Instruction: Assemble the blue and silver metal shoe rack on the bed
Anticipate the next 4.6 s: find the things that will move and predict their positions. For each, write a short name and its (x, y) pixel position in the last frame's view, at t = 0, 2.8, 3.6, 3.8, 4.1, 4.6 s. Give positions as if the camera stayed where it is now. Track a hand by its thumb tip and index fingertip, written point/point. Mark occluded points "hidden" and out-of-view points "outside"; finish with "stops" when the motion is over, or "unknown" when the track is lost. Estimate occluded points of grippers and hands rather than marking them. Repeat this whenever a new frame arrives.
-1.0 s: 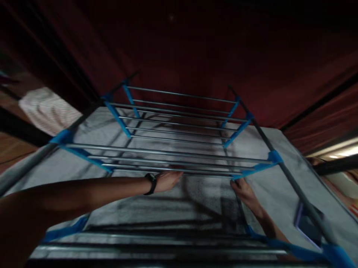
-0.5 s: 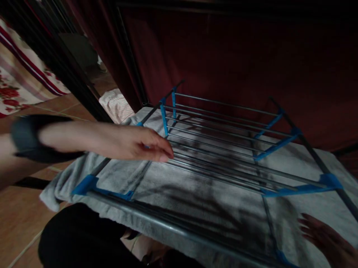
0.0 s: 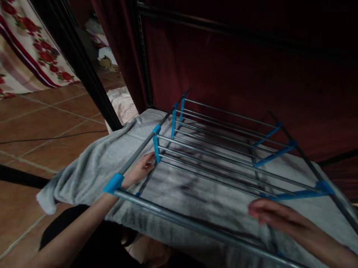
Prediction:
left hand: (155, 165)/(156, 155) (165, 163)/(167, 161) (164, 163)/(166, 160) (164, 164)/(166, 160) (164, 166)/(165, 162) (162, 168)/(165, 160)

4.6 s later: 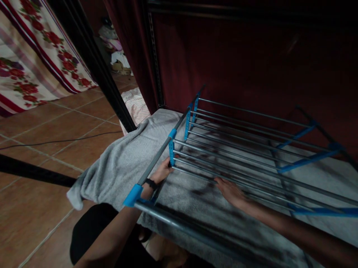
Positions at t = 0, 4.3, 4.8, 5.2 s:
blue and silver metal shoe rack: (229, 168) (228, 166) (223, 163) (229, 167)
left hand: (176, 169)/(179, 160) (179, 169)/(177, 167) (178, 164)/(178, 161) (181, 162)/(180, 162)

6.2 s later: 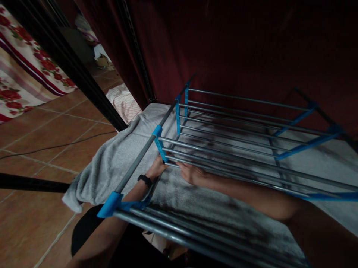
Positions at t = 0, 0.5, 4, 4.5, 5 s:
blue and silver metal shoe rack: (225, 160) (228, 160) (220, 151) stops
silver metal rod: (222, 179) (225, 179) (231, 184) stops
left hand: (173, 164)/(173, 160) (172, 164)/(175, 158) (168, 161)/(166, 160) unknown
right hand: (178, 171)/(173, 165) (168, 166)/(167, 162) (303, 204)/(288, 193) (342, 233)/(330, 229) outside

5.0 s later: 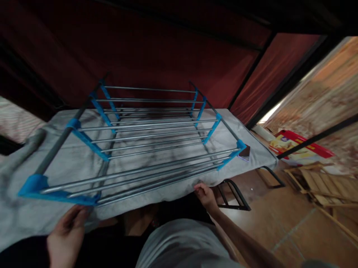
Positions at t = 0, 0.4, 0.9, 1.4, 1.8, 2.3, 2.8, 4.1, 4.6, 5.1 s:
blue and silver metal shoe rack: (159, 141) (170, 143) (172, 145) (171, 145) (171, 145) (171, 145) (172, 144) hidden hidden (159, 139)
silver metal rod: (162, 187) (171, 184) (175, 183) (176, 183) (175, 184) (176, 183) (177, 181) (167, 183) stops
left hand: (86, 207)/(88, 204) (91, 217)/(85, 208) (98, 207)/(93, 199) (93, 200)/(92, 193) (96, 208)/(94, 198) (99, 211)/(100, 201) (100, 210)/(101, 200) unknown
right hand: (199, 190)/(196, 189) (175, 190)/(165, 185) (168, 186)/(163, 182) (166, 186)/(163, 182) (170, 190)/(159, 187) (170, 195)/(160, 188) (161, 189)/(156, 180) (158, 189)/(156, 185) (162, 187)/(165, 184) (164, 187)/(164, 184)

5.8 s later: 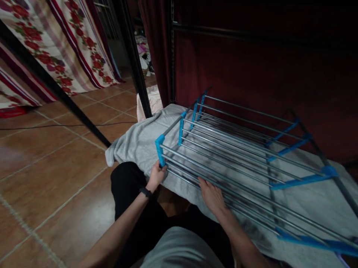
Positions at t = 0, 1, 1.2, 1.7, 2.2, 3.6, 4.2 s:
left hand: (166, 166)/(166, 163) (168, 161)/(168, 162) (168, 161)/(168, 160) (171, 168)/(170, 167) (169, 174)/(169, 172) (168, 171)/(168, 171) (171, 169)/(170, 164)

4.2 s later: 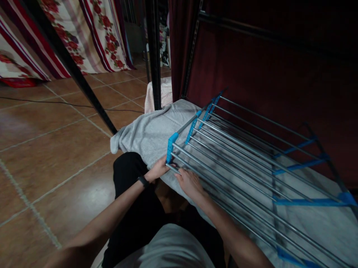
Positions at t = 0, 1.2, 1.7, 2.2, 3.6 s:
blue and silver metal shoe rack: (233, 167) (230, 155) (230, 155) (232, 156) (236, 169)
silver metal rod: (216, 203) (205, 191) (204, 190) (203, 190) (219, 205)
right hand: (176, 174)/(178, 175) (263, 253)/(263, 247) (283, 256)/(285, 249) (277, 261)/(284, 257) (177, 170)/(172, 163)

